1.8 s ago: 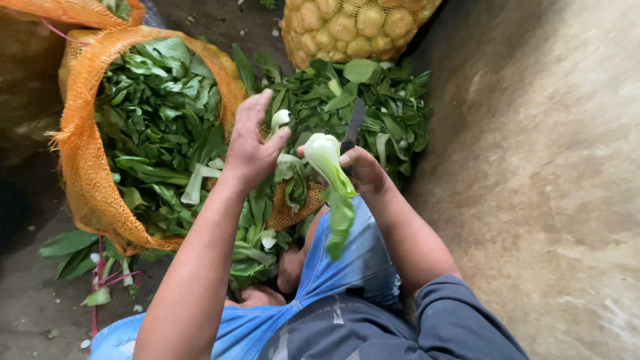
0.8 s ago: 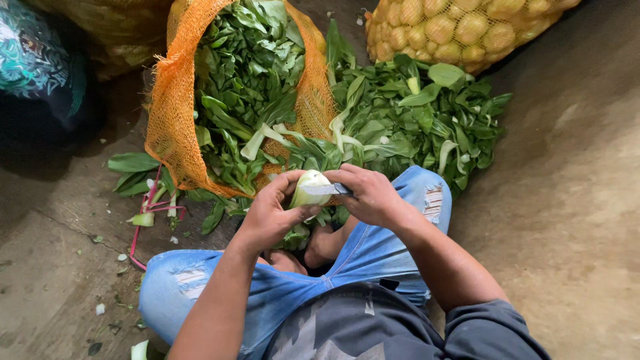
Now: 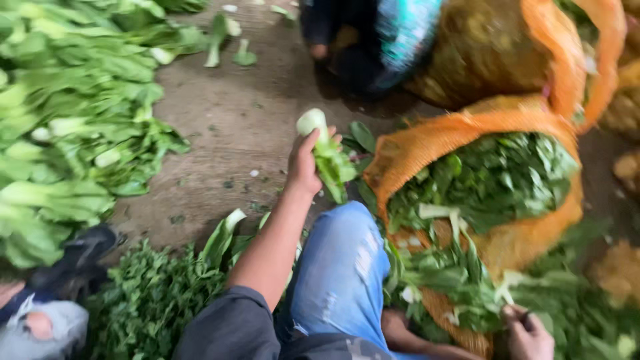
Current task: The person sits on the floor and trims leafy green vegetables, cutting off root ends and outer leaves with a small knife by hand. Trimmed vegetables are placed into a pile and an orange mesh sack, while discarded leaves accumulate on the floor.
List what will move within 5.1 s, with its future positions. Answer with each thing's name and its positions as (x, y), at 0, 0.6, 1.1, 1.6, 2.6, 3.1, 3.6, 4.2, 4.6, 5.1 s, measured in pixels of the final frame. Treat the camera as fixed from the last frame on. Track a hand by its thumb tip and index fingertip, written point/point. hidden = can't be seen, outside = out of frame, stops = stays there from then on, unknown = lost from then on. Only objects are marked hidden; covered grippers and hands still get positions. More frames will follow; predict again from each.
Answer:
small knife: (520, 316) (462, 278) (428, 276) (455, 279) (440, 293) (438, 305) (462, 301) (501, 329) (436, 297) (443, 297)
bok choy head: (324, 148) (170, 16) hidden hidden hidden hidden hidden hidden hidden hidden
bok choy head: hidden hidden hidden (433, 282) (427, 260) (429, 278) (417, 266) (433, 278) (436, 281) (437, 287)
left hand: (312, 123)/(319, 117) outside (408, 158)/(404, 127) (419, 220)/(421, 203) (434, 298)/(440, 278) (428, 304)/(441, 279) (413, 293)/(419, 269) (430, 296)/(446, 267) (427, 294)/(447, 270) (432, 300)/(452, 276)
right hand: (502, 297)/(503, 296) (450, 280)/(459, 274) (435, 284)/(437, 273) (468, 294)/(465, 283) (445, 308)/(455, 287) (439, 320)/(440, 303) (446, 297)/(467, 283) (500, 335)/(524, 321) (439, 310)/(451, 292) (439, 310)/(447, 300)

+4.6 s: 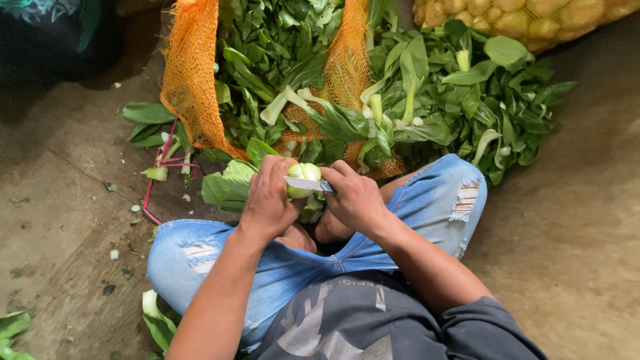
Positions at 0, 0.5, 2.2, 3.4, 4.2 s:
small knife: (314, 185) (325, 171) (300, 108) (323, 133) (322, 163)
bok choy head: hidden hidden hidden (288, 134) (303, 156)
left hand: (305, 192)/(294, 162) (308, 196)/(299, 165) outside (301, 147)/(273, 109) (314, 168)/(293, 140)
right hand: (325, 190)/(317, 169) (332, 183)/(329, 170) (297, 120)/(303, 108) (305, 141)/(294, 132) (337, 166)/(327, 144)

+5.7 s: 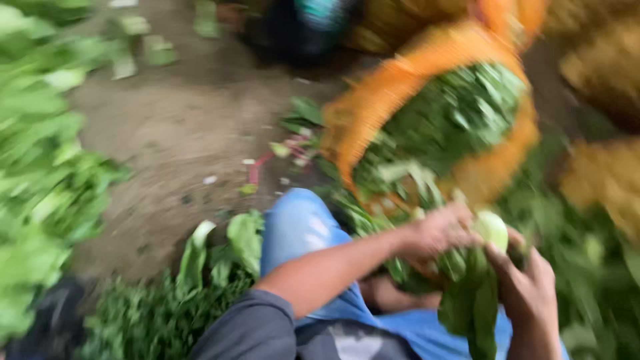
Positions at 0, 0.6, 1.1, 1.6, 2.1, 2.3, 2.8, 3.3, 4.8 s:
small knife: (524, 252) (417, 218) (439, 197) (432, 121) (422, 110) (428, 108) (415, 124) hidden hidden
bok choy head: (480, 262) (241, 209) hidden hidden hidden hidden hidden hidden hidden
large bok choy head: hidden hidden hidden hidden hidden hidden (430, 108) (427, 127) (402, 205)
left hand: (468, 235)/(471, 212) (217, 177)/(229, 178) outside (341, 128)/(341, 114) (372, 137)/(371, 121) (374, 136)/(373, 119) (372, 131)/(372, 116) (368, 122)/(366, 109) (410, 174)/(381, 159)
right hand: (486, 241)/(490, 225) (403, 221)/(412, 209) (424, 193)/(432, 194) (422, 131)/(456, 100) (407, 121)/(436, 95) (414, 118)/(438, 98) (425, 127)/(423, 116) (457, 147)/(461, 137) (432, 255)/(456, 242)

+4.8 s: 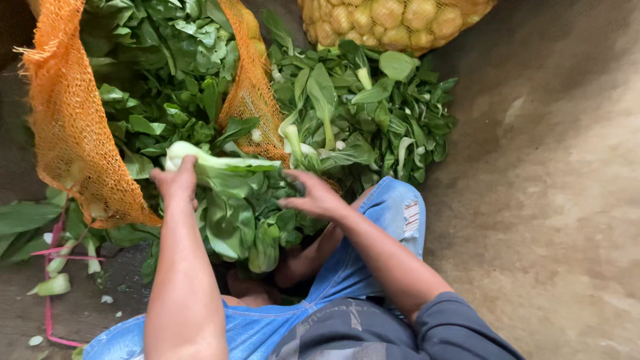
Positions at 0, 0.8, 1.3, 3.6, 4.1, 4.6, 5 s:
small knife: hidden (332, 193) (259, 227) hidden (270, 162) (275, 276) (277, 248)
large bok choy head: (222, 185) (176, 205) (224, 225) outside hidden hidden hidden
left hand: (193, 158)/(154, 170) (233, 221)/(151, 187) (263, 230)/(204, 205) outside unknown
right hand: (281, 204)/(286, 171) (330, 198)/(326, 177) (281, 222)/(265, 201) unknown

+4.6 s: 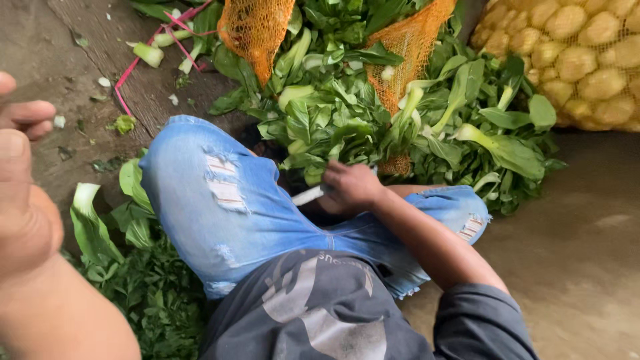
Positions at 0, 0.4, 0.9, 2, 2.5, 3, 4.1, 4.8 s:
small knife: (314, 194) (324, 178) (424, 151) (360, 161) (402, 157) (376, 174) (368, 170) (369, 173)
large bok choy head: (315, 160) (315, 160) (392, 138) (374, 149) (380, 146) (373, 152) (365, 149) (362, 163)
left hand: (11, 148)/(15, 127) (168, 119)/(141, 79) (336, 173)/(330, 123) (368, 168)/(364, 122) (377, 163)/(376, 115) (357, 172)/(375, 121) (363, 179)/(365, 121) (356, 195)/(367, 140)
right hand: (329, 189)/(327, 174) (334, 167)/(332, 164) (396, 162)/(407, 131) (369, 174)/(375, 149) (391, 156)/(403, 133) (378, 187)/(392, 138) (385, 179)/(388, 148) (383, 179)/(387, 153)

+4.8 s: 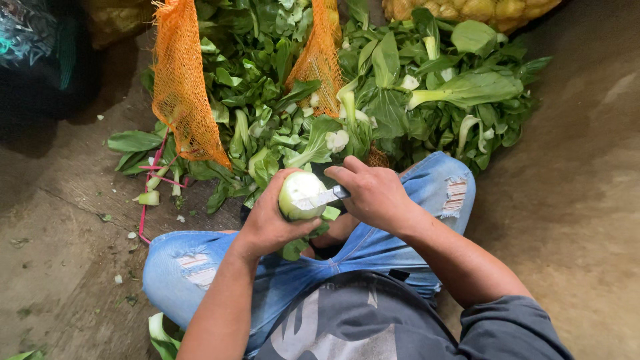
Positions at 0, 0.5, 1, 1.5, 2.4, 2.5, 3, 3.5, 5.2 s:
small knife: (324, 197) (340, 189) (409, 161) (373, 165) (332, 177) (332, 175) (356, 154) (343, 163) (273, 160)
large bok choy head: (301, 197) (305, 180) (371, 169) (353, 144) (312, 173) (312, 173) (314, 175) (320, 177) hidden
left hand: (318, 224)/(303, 173) (326, 197)/(300, 151) (364, 94)/(358, 84) (364, 177)/(347, 131) (331, 197)/(297, 152) (330, 197)/(297, 152) (332, 196)/(301, 153) (331, 196)/(309, 156) outside
right hand: (341, 194)/(327, 173) (327, 213)/(322, 156) (378, 197)/(358, 153) (340, 174)/(372, 125) (345, 183)/(338, 162) (347, 180)/(337, 159) (371, 167)/(367, 155) (318, 168)/(319, 150) (283, 163)/(279, 151)

